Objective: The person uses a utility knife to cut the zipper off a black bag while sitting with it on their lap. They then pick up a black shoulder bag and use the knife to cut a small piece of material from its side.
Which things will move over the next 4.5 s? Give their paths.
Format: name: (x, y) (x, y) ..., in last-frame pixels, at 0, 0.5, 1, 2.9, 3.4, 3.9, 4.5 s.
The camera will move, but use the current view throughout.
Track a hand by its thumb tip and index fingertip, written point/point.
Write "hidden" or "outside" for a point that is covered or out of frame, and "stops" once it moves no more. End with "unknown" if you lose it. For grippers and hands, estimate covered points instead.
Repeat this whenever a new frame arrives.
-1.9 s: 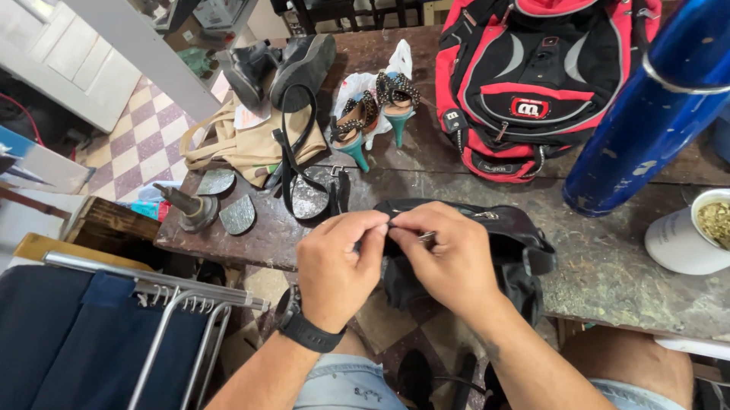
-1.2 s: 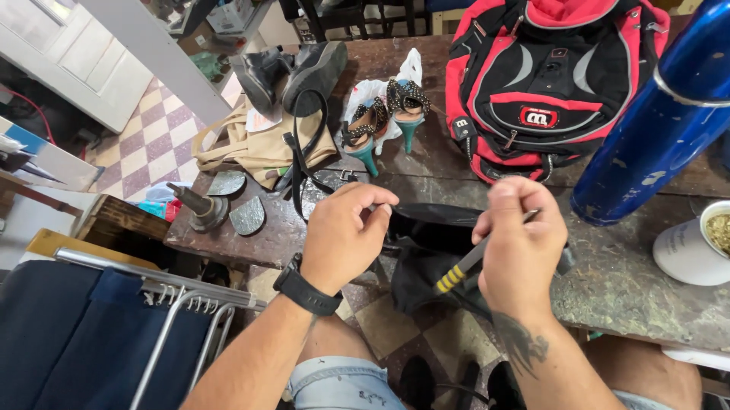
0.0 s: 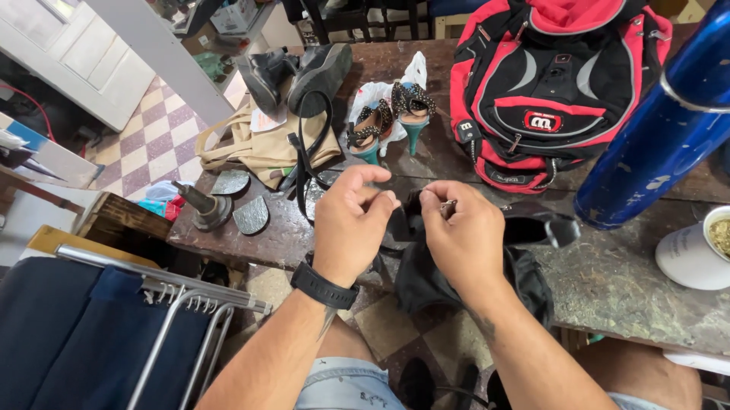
black shoulder bag: (502, 228) (509, 228) (427, 224) (444, 210) (435, 204) (453, 193) (461, 192)
yellow and black utility knife: (447, 208) (451, 255) (462, 213) hidden (479, 329) (449, 255) (454, 255)
left hand: (388, 194)/(391, 176) (398, 205)/(407, 193) (401, 208)/(405, 197) (395, 178)/(403, 189) (367, 195)/(391, 187) (419, 208)/(424, 199) (423, 205)/(435, 200)
right hand: (428, 196)/(427, 193) (433, 189)/(425, 198) (443, 198)/(441, 196) unknown

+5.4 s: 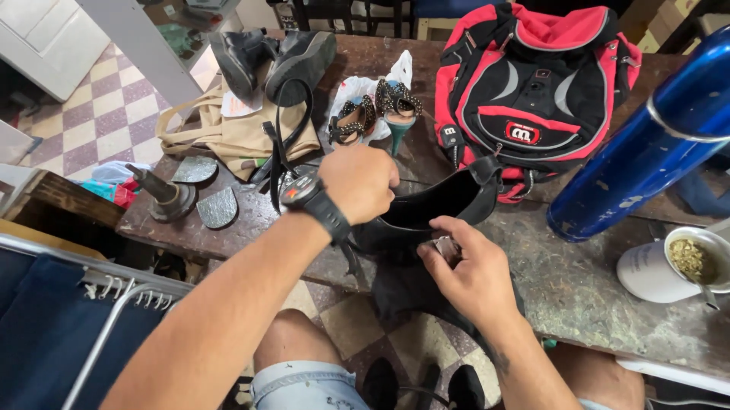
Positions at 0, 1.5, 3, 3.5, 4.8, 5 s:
black shoulder bag: (420, 219) (365, 180) stops
yellow and black utility knife: (445, 247) (480, 284) (536, 274) stops
white mate cup: (671, 266) (671, 266) (627, 262) (598, 261) stops
left hand: (384, 185)/(385, 187) (401, 255)/(384, 180) (476, 276)/(475, 233) (488, 261)/(477, 223) (488, 263)/(478, 232) (489, 263)/(476, 233)
right hand: (425, 250)/(436, 222) (456, 288)/(467, 241) (607, 275)/(677, 252) (728, 243)/outside (656, 138)/outside (615, 156)/outside

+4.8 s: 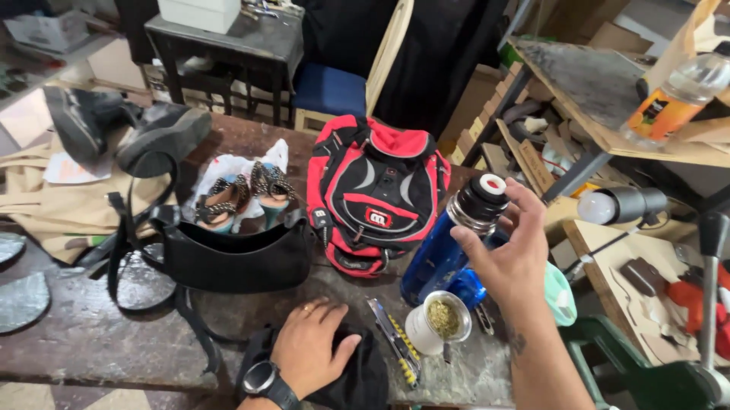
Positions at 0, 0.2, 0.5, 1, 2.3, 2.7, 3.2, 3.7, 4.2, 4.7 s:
blue thermos: (454, 241) (453, 243) (489, 217) (601, 382) (517, 356) (518, 356) (537, 379) (572, 227) (470, 220) (456, 229)
right hand: (458, 231)/(509, 192) (438, 242)/(508, 197) (464, 219)/(514, 194) (552, 390)/(626, 309) (504, 391)/(522, 314) (504, 390)/(524, 313) (503, 383)/(534, 304) (571, 208)/(644, 181) (455, 213)/(501, 191) (457, 200)/(492, 155)

